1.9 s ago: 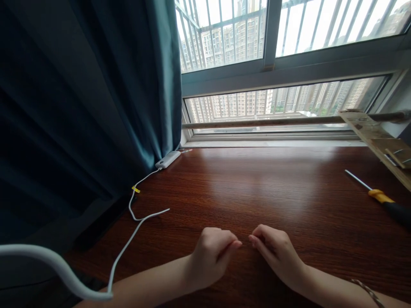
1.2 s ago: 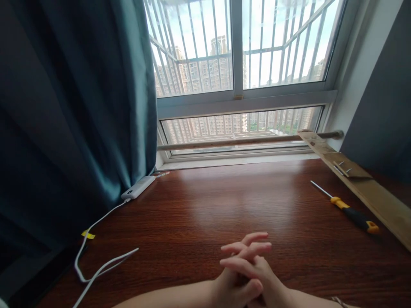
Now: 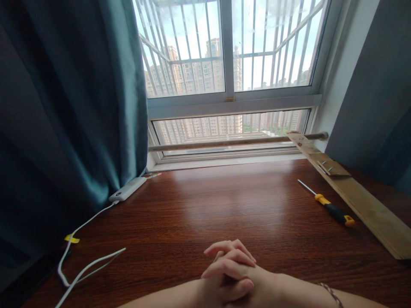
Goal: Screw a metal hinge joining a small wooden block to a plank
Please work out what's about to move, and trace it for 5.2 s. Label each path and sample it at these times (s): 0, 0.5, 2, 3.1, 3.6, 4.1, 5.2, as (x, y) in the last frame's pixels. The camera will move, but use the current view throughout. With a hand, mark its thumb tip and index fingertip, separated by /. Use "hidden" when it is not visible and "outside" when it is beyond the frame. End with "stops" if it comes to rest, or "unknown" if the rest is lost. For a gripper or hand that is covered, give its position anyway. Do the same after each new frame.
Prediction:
right hand: outside/(206, 280) outside/(206, 276) outside/(207, 269) stops

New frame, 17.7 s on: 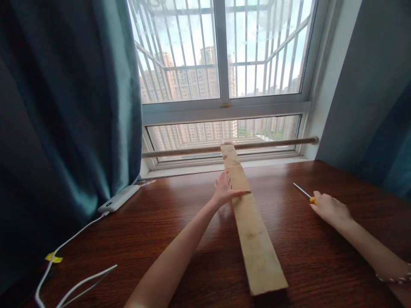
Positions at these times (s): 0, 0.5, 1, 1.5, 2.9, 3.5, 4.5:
yellow and black screwdriver: (319, 204) (314, 194) (285, 163) (268, 151) (251, 165) stops
small hinged wooden block: (239, 181) (239, 178) (231, 178) (220, 182) (216, 188) stops
left hand: (244, 192)/(229, 170) (242, 191)/(232, 172) (232, 189)/(227, 173) (223, 188)/(225, 179) (224, 191)/(227, 190) stops
right hand: (313, 202)/(315, 201) (314, 196)/(311, 184) (288, 167)/(285, 155) (270, 141)/(263, 148) (247, 163)/(250, 166) (243, 168)/(248, 171) (244, 165)/(248, 166)

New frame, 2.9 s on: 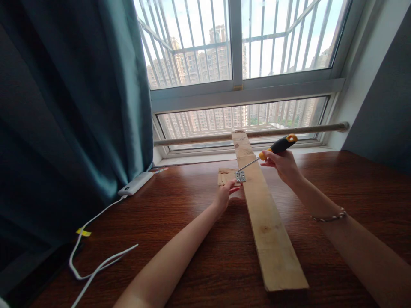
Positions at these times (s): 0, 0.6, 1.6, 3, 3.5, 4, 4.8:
right hand: (263, 151)/(266, 154) (259, 157)/(263, 160) (260, 153)/(265, 154) (263, 150)/(271, 145) (263, 149)/(273, 144) (270, 144)/(278, 138) (273, 144)/(284, 132)

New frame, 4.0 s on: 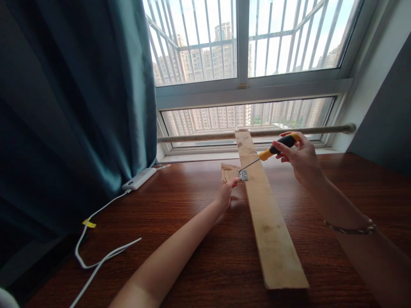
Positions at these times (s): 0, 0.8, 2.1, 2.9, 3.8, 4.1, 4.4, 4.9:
right hand: (275, 143)/(283, 137) (278, 143)/(290, 131) (279, 140)/(285, 138) (278, 140)/(281, 136) (273, 144)/(285, 138) (275, 144)/(289, 131) (273, 149)/(290, 131) (274, 143)/(292, 135)

